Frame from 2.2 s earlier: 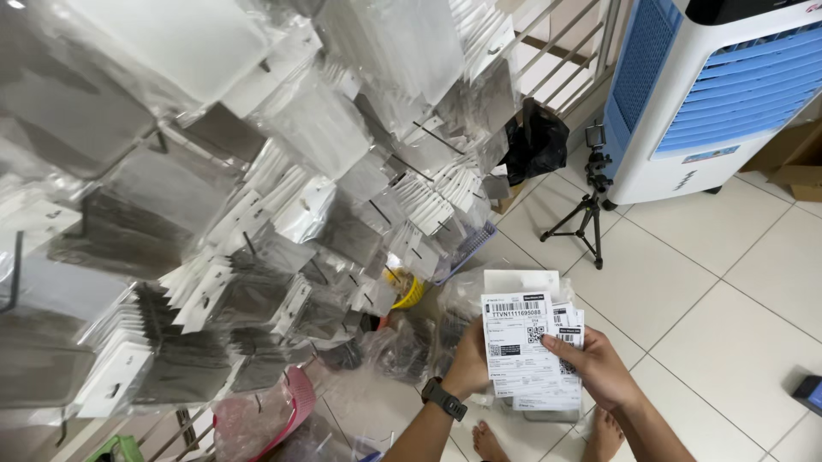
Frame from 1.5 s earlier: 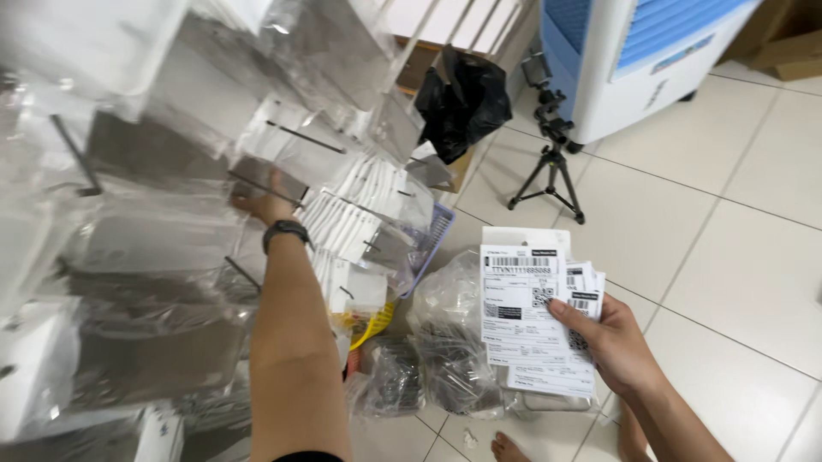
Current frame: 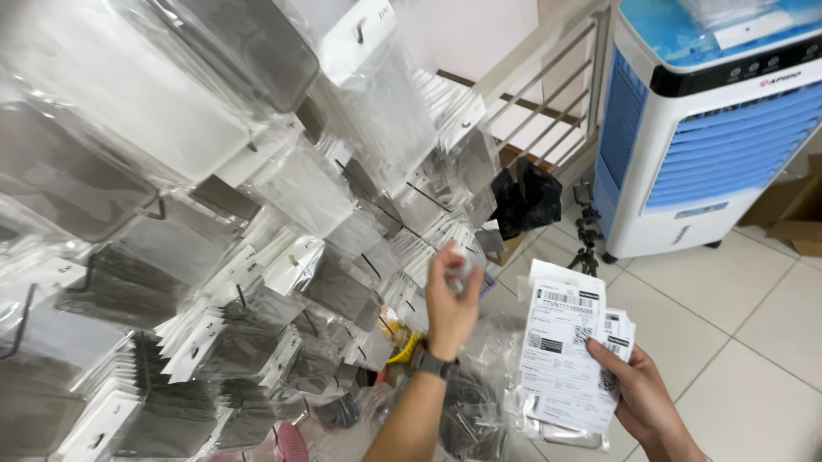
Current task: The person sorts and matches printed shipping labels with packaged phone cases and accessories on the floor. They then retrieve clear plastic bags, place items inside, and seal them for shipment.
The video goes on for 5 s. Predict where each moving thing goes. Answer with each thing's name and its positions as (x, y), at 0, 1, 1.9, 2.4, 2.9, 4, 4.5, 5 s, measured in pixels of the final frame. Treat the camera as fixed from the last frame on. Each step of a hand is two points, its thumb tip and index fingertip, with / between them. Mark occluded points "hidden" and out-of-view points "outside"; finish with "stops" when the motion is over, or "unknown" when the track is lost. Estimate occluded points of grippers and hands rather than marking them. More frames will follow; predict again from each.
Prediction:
stack of shipping labels with packaged cases: (569, 355) (681, 350) (697, 394) (732, 426) (740, 440) (734, 432) (722, 426) (709, 421)
small bunch of shipping labels: hidden hidden hidden (650, 342) (665, 365) (619, 321) (649, 356) (571, 303)
clear phone case in sleeve: (379, 96) (386, 44) hidden hidden hidden hidden hidden hidden
white shipping label: (563, 327) (679, 318) (682, 339) hidden hidden hidden hidden hidden
left hand: (480, 269)/(456, 242) (370, 27)/outside (665, 362)/(636, 294) (684, 404)/(661, 381) (689, 433)/(659, 403) (603, 331)/(585, 309) (679, 403)/(648, 394) (559, 312)/(541, 306)
right hand: (595, 344)/(583, 338) (729, 348)/(708, 331) (741, 393)/(725, 378) (772, 412)/(755, 397) (775, 425)/(765, 410) (774, 422)/(760, 412) (762, 410)/(744, 401) (756, 413)/(747, 406)

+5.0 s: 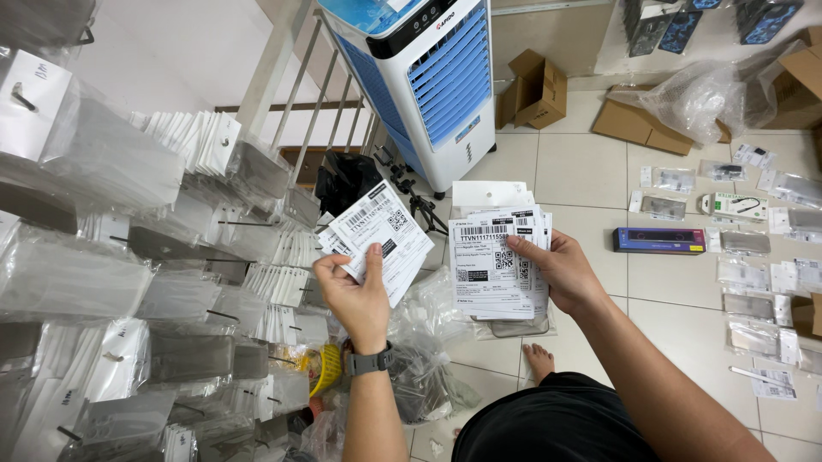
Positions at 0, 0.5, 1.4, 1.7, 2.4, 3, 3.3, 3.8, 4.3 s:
stack of shipping labels with packaged cases: (498, 263) (496, 267) (435, 282) (385, 304) (368, 371) (392, 351) (407, 345) (434, 351) (470, 349)
small bunch of shipping labels: (376, 240) (413, 250) hidden hidden hidden hidden hidden hidden hidden
clear phone case in sleeve: hidden hidden hidden hidden outside outside (144, 421) (157, 415) (429, 347)
white shipping label: hidden hidden (418, 279) (371, 303) (348, 373) (372, 349) (389, 342) (419, 346) (463, 343)
left hand: (372, 252)/(359, 255) (423, 261)/(420, 264) (391, 297)/(340, 261) (286, 398)/(259, 384) outside outside (160, 420)/(137, 427) (167, 404)/(146, 411) (437, 345)/(421, 327)
right hand: (513, 241)/(511, 241) (506, 242)/(498, 243) (452, 260)/(450, 254) (387, 289)/(378, 279) (368, 352)/(366, 353) (393, 329)/(390, 330) (412, 323)/(408, 326) (444, 328)/(437, 334) (473, 321)/(464, 321)

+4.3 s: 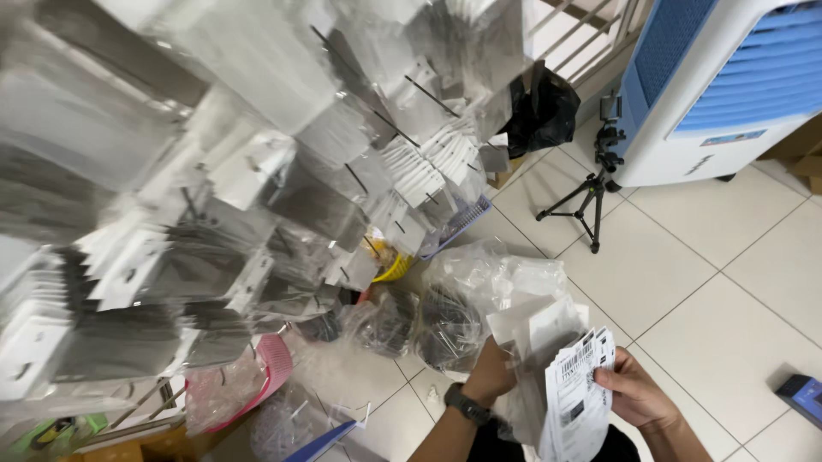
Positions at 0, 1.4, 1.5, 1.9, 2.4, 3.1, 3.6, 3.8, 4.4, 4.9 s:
stack of shipping labels with packaged cases: (572, 391) outside outside outside outside outside outside outside outside outside
clear phone case in sleeve: (527, 353) hidden hidden hidden hidden hidden hidden hidden outside outside
white shipping label: (574, 385) outside outside outside outside outside outside stops
right hand: (596, 367)/(583, 356) outside outside outside outside outside outside outside outside outside

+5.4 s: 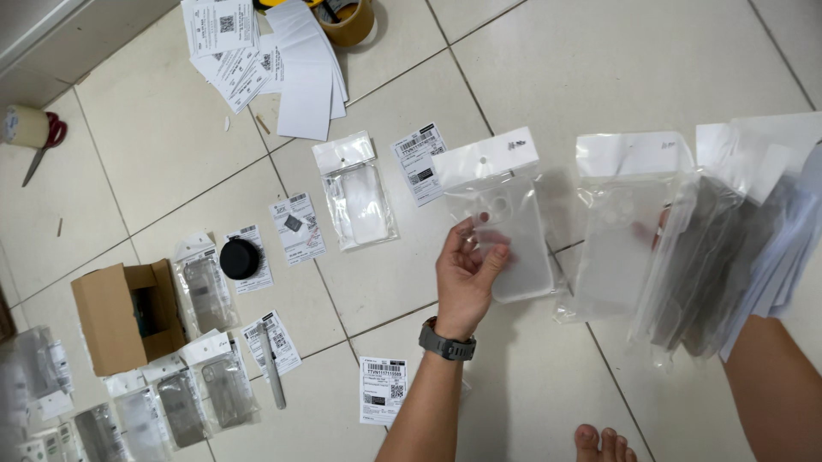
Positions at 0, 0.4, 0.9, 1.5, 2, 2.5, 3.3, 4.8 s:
stack of shipping labels with packaged cases: (713, 250) (692, 236) (593, 228) (594, 224) (642, 212) (618, 194) (630, 224) (526, 330)
clear phone case in sleeve: (501, 218) (509, 231) (417, 158) stops
zip bag with pink and purple item: (443, 400) (443, 400) (443, 400) (443, 400) (443, 400) (443, 400) (480, 119) (472, 141)
white shipping label: (381, 391) (381, 391) (381, 391) (381, 391) (381, 391) (373, 388) hidden (342, 417)
white shipping label: hidden hidden (579, 197) (563, 201) (498, 124) stops
white shipping label: hidden hidden hidden hidden (634, 187) (607, 178) (630, 201) (302, 340)
left hand: (503, 249)/(487, 220) (507, 252)/(489, 230) (457, 215)/(436, 184) (534, 226)/(526, 214) (466, 191)/(444, 185) (386, 391)/(357, 363) (493, 135)/(430, 110) (395, 322)/(377, 304)
right hand: (692, 216)/(675, 219) (726, 214)/(706, 211) (620, 214)/(613, 205) (608, 214)/(604, 205) (666, 195)/(663, 184) (639, 181)/(638, 170) (652, 209)/(649, 198) (560, 278)/(547, 289)

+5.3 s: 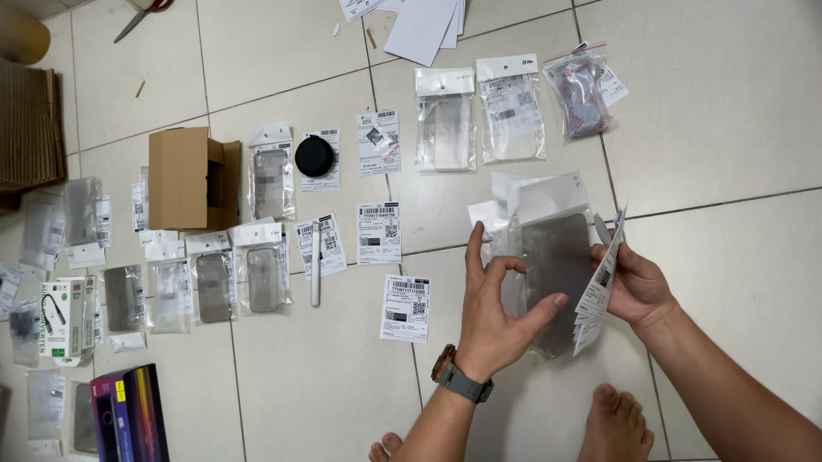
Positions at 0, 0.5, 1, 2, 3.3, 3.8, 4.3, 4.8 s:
stack of shipping labels with packaged cases: (572, 276) (576, 269) (570, 273) (566, 272) (610, 287) (594, 281) (585, 271) (584, 262)
clear phone case in sleeve: hidden hidden hidden hidden hidden (481, 236) (441, 222) (441, 230)
gray phone case in sleeve: (555, 267) (539, 266) (371, 225) (378, 227) stops
white shipping label: hidden hidden (565, 257) (492, 229) (441, 225) stops
white shipping label: hidden hidden hidden (553, 253) (623, 278) (593, 266) (575, 255) (565, 239)
left hand: (562, 302)/(523, 270) (532, 283)/(523, 252) (367, 233)/(338, 213) (464, 248)/(464, 249) (569, 286)/(573, 283) (457, 246)/(466, 241) (471, 267)/(441, 237) (539, 264)/(525, 249)
right hand: (623, 245)/(614, 244) (615, 251)/(598, 244) (597, 251)/(588, 246) (582, 254)/(577, 250) (648, 261)/(631, 252) (616, 257)/(608, 250) (611, 254)/(604, 245) (602, 246)/(598, 238)

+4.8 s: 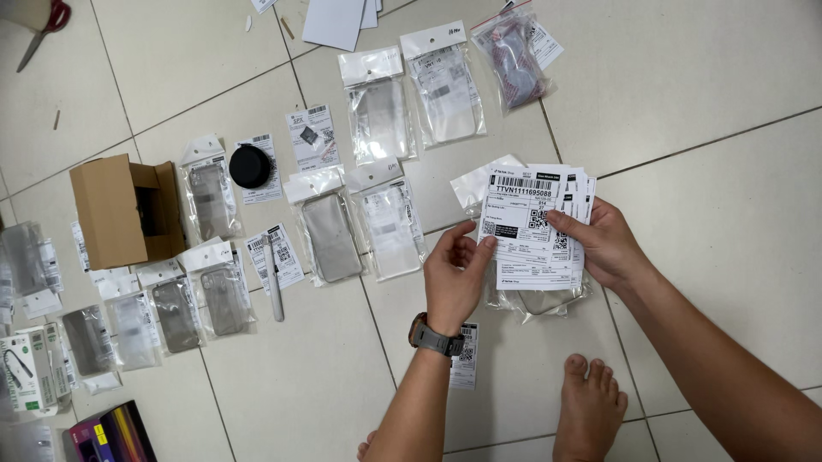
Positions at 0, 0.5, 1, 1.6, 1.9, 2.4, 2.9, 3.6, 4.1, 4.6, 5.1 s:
stack of shipping labels with packaged cases: (537, 234) (595, 217) (603, 232) (633, 225) (614, 228) (597, 223) (643, 230) (637, 202) (567, 216) (535, 237) (517, 238)
white shipping label: (519, 212) (462, 206) (476, 190) (476, 190) (476, 190) (476, 190) (476, 190) (476, 190) (476, 190) (476, 190) hidden
gray phone case in sleeve: hidden (574, 216) (571, 231) (550, 242) (468, 206) (445, 199) stops
white shipping label: hidden (608, 213) (619, 217) (631, 221) (612, 223) (585, 220) (541, 191) (548, 163) stops
clear phone case in sleeve: hidden hidden hidden (615, 269) (611, 262) (600, 256) (619, 223) (545, 150) stops
left hand: (491, 243)/(477, 229) (437, 221)/(435, 231) (556, 259)/(534, 246) (530, 262)/(522, 250) (485, 237)/(454, 207) (557, 231)/(540, 209) (535, 204)/(533, 192) (547, 187)/(510, 165) (525, 206)/(517, 202) (475, 237)/(478, 233) (447, 367)/(443, 332)
right hand: (554, 214)/(550, 206) (636, 191)/(622, 184) (642, 216)/(615, 196) (659, 200)/(648, 193) (641, 203)/(632, 194) (612, 202)/(609, 192) (671, 216)/(658, 195) (657, 188)/(656, 178) (586, 208)/(583, 196) (553, 227)/(550, 214) (535, 232)/(534, 218)

